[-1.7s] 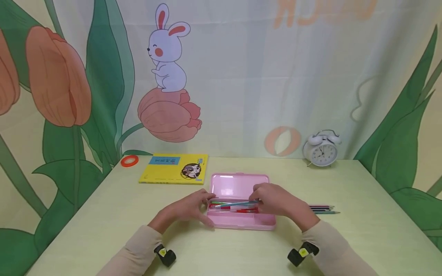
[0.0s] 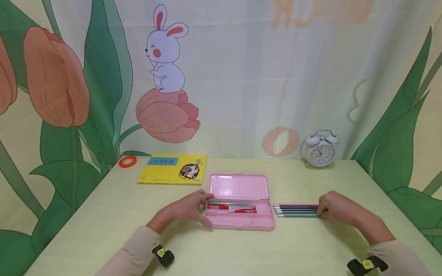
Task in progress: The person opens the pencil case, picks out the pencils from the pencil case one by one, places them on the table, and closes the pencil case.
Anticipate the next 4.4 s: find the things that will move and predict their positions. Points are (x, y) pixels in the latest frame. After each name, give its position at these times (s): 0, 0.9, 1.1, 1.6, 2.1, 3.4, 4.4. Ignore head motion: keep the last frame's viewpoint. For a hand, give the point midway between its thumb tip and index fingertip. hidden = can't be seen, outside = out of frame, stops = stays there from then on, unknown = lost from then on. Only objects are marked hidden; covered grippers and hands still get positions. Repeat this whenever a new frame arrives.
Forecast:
left hand: (215, 204) (215, 204) (215, 204) (215, 204) (215, 204) (212, 194) (213, 204)
right hand: (312, 212) (310, 209) (297, 204) (265, 199) (256, 189) (262, 175) (261, 208)

